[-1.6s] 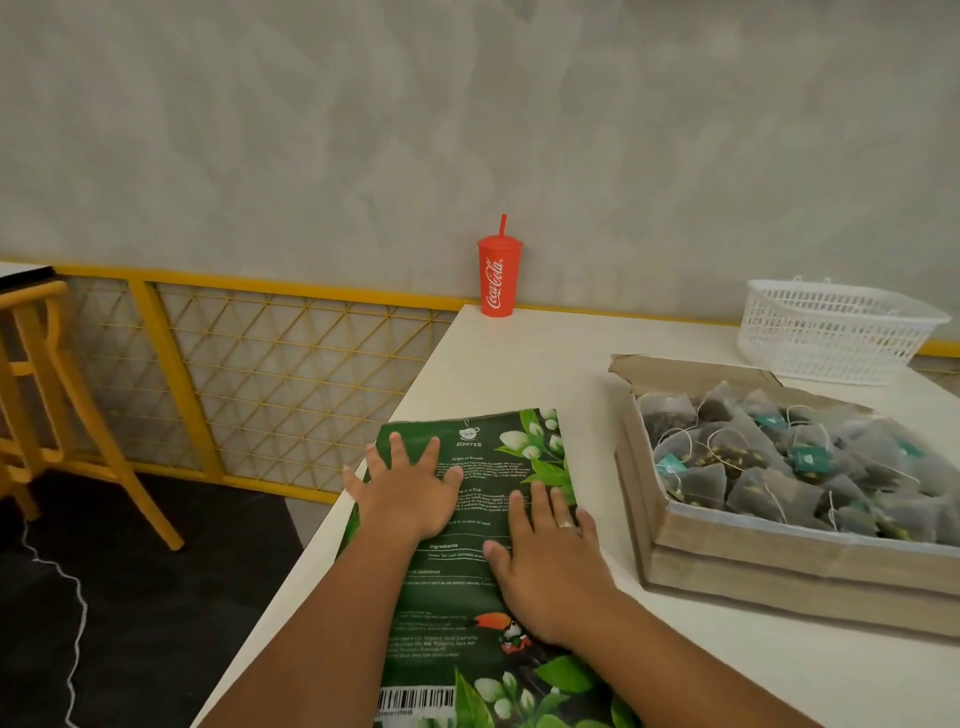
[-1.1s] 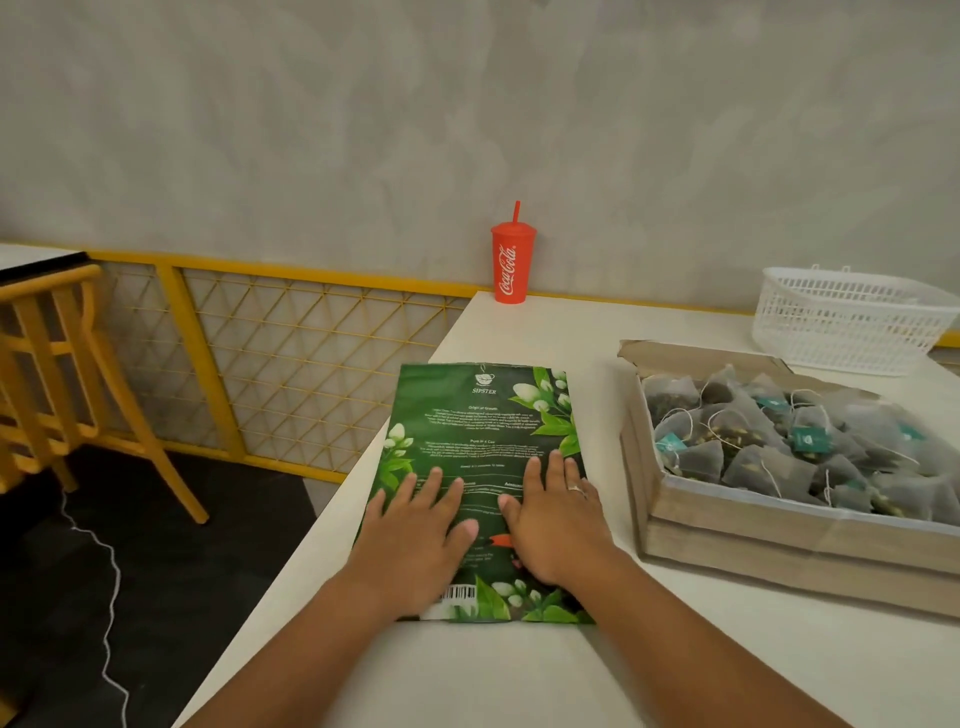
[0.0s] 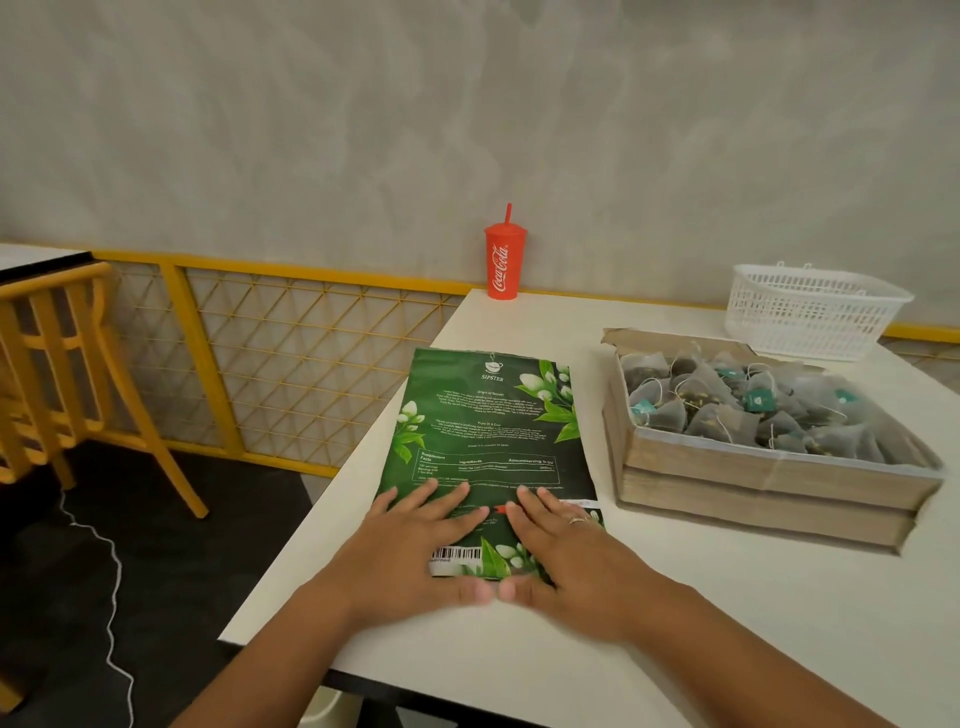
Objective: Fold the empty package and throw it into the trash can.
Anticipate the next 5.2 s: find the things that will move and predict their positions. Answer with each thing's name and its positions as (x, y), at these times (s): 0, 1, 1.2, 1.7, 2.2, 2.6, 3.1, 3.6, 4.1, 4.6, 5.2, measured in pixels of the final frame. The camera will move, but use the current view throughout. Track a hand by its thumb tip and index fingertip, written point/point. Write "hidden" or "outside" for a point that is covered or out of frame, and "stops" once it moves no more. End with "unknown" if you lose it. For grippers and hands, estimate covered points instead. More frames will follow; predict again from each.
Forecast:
green tea package: (485, 455) (484, 451) (484, 450) (489, 449) (490, 441) (484, 444) (484, 446) (486, 437) (485, 434) (487, 440) (485, 457)
left hand: (494, 587)/(497, 498) (469, 511)/(435, 504) (454, 507)/(452, 500) (463, 529)/(437, 528) (437, 469)/(425, 491) (448, 471)/(445, 480) (476, 512)/(437, 503) (450, 465)/(431, 486) (445, 441)/(444, 446) (462, 489)/(462, 463) (457, 454)/(423, 484)
right hand: (503, 587)/(498, 491) (502, 517)/(512, 502) (510, 515)/(500, 505) (509, 528)/(517, 536) (516, 476)/(540, 492) (507, 471)/(509, 462) (492, 511)/(492, 486) (507, 477)/(523, 497) (498, 445)/(508, 442) (489, 488)/(493, 455) (483, 464)/(521, 470)

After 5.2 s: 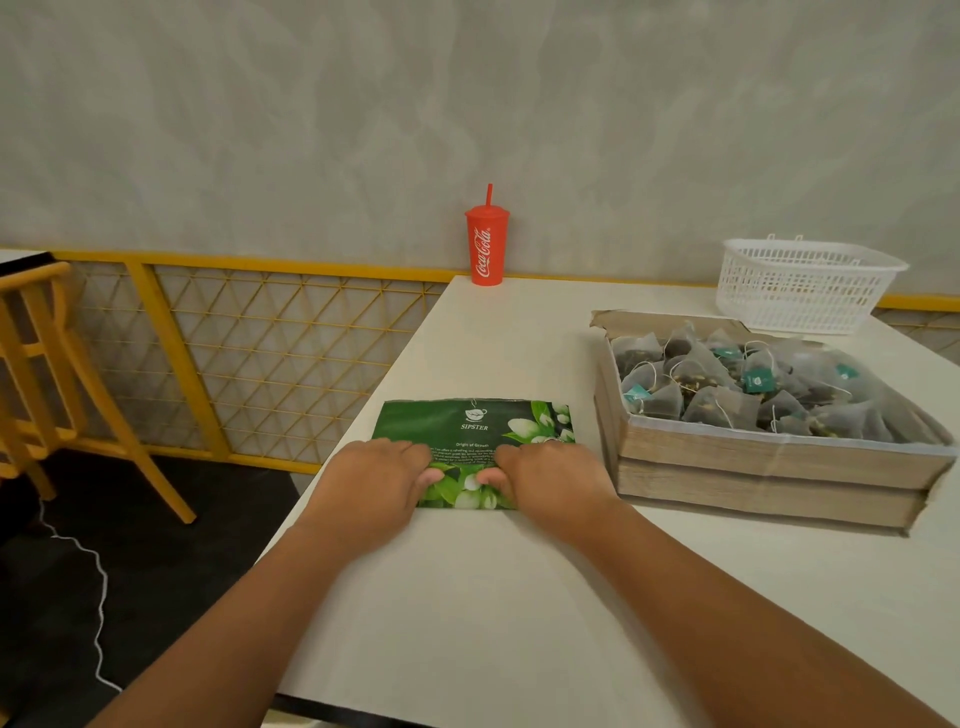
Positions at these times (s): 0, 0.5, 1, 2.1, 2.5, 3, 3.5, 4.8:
green tea package: (471, 453) (467, 459) (471, 455) (464, 458) (455, 469) (449, 455) (436, 436) (320, 419)
left hand: (440, 453)/(405, 485) (450, 470)/(421, 491) (453, 475)/(412, 473) (443, 450)/(411, 469) (444, 469)/(424, 445) (445, 461)/(434, 445) (426, 454)/(403, 433) (251, 441)/(255, 419)
right hand: (469, 462)/(509, 465) (469, 512)/(474, 461) (482, 460)/(519, 479) (492, 457)/(512, 479) (474, 447)/(492, 438) (475, 449)/(499, 463) (471, 384)/(499, 431) (397, 438)/(435, 433)

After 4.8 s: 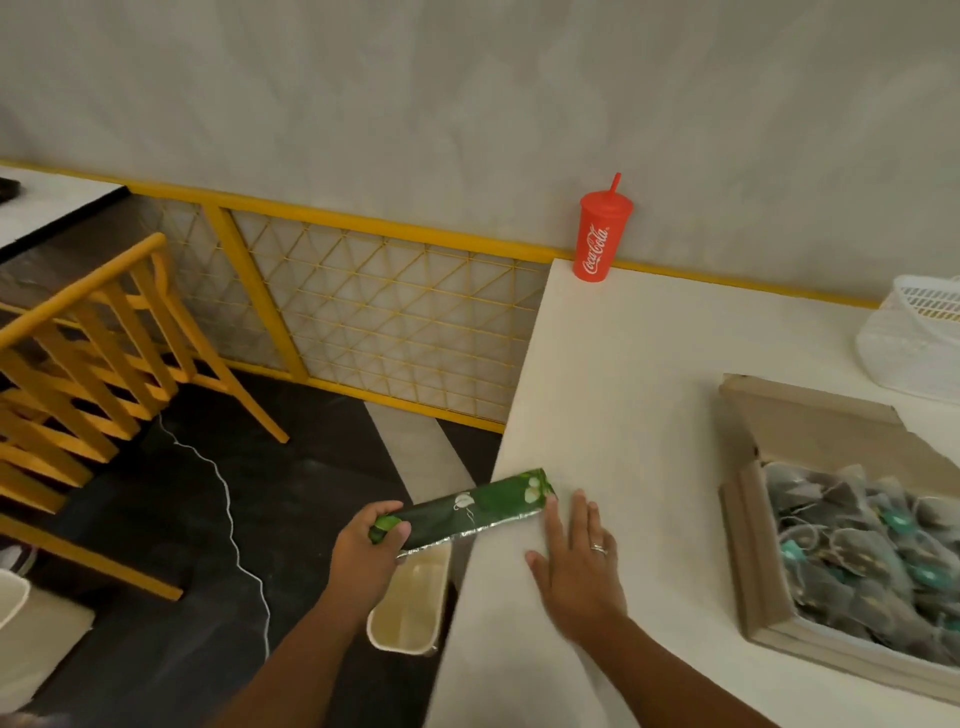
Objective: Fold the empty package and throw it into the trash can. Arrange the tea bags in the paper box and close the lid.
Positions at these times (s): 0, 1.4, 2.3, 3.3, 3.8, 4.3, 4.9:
green tea package: (462, 510) (412, 560) (378, 539) hidden hidden hidden hidden
wood-patterned paper box of tea bags: (855, 555) (855, 555) (855, 555) (855, 555) (844, 571) (833, 571) (817, 552)
left hand: (403, 528)/(406, 509) (413, 580)/(402, 552) (377, 513)/(373, 482) (735, 503)/(715, 472) (779, 498)/(742, 465) (773, 461)/(736, 437) (768, 420)/(766, 435)
right hand: (533, 537)/(558, 511) (494, 427)/(507, 398) (481, 512)/(511, 481) (911, 535)/(839, 474) outside outside outside/(946, 476)

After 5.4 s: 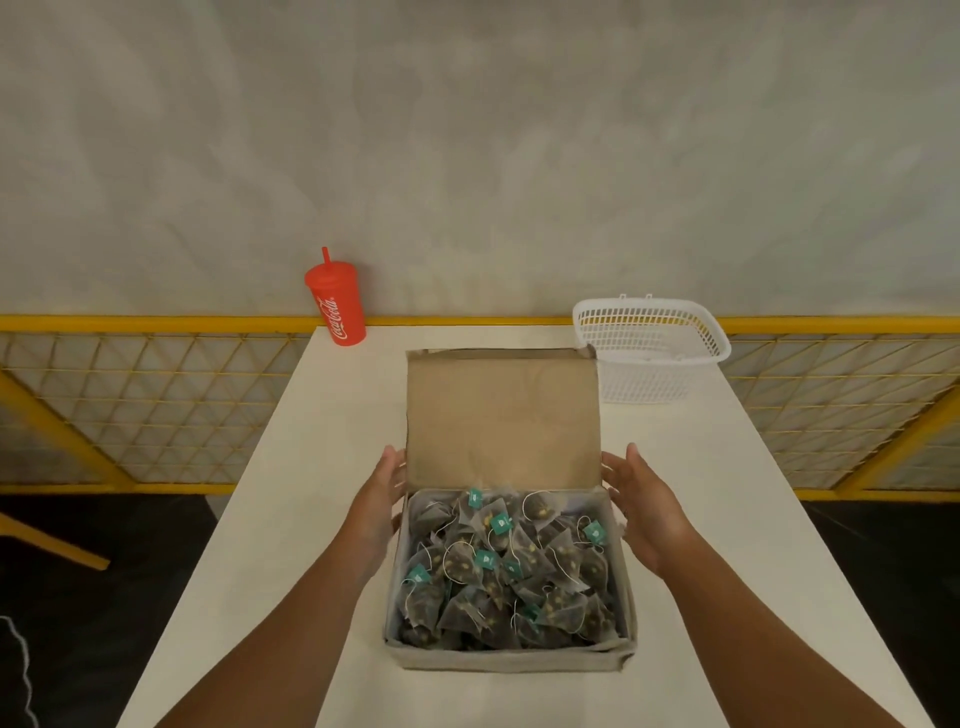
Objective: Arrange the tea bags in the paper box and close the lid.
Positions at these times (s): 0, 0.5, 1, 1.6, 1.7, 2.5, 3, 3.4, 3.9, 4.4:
wood-patterned paper box of tea bags: (509, 563) (508, 562) (507, 562) (509, 562) (509, 562) (510, 564) (512, 565) (514, 576) (510, 572) (506, 503)
left hand: (391, 443)/(424, 447) (368, 434)/(398, 428) (375, 435)/(389, 426) (378, 430)/(387, 419) (379, 430)/(387, 421) (378, 433)/(390, 423) (365, 452)/(397, 439) (430, 593)/(421, 542) (430, 647)/(443, 624) (446, 557)/(440, 527)
right hand: (629, 445)/(583, 457) (662, 423)/(608, 426) (553, 592)/(520, 541) (519, 569)/(503, 529) (533, 600)/(514, 573) (485, 572)/(489, 524) (662, 448)/(622, 443) (610, 561)/(594, 547) (574, 640)/(582, 604) (558, 543)/(556, 489)

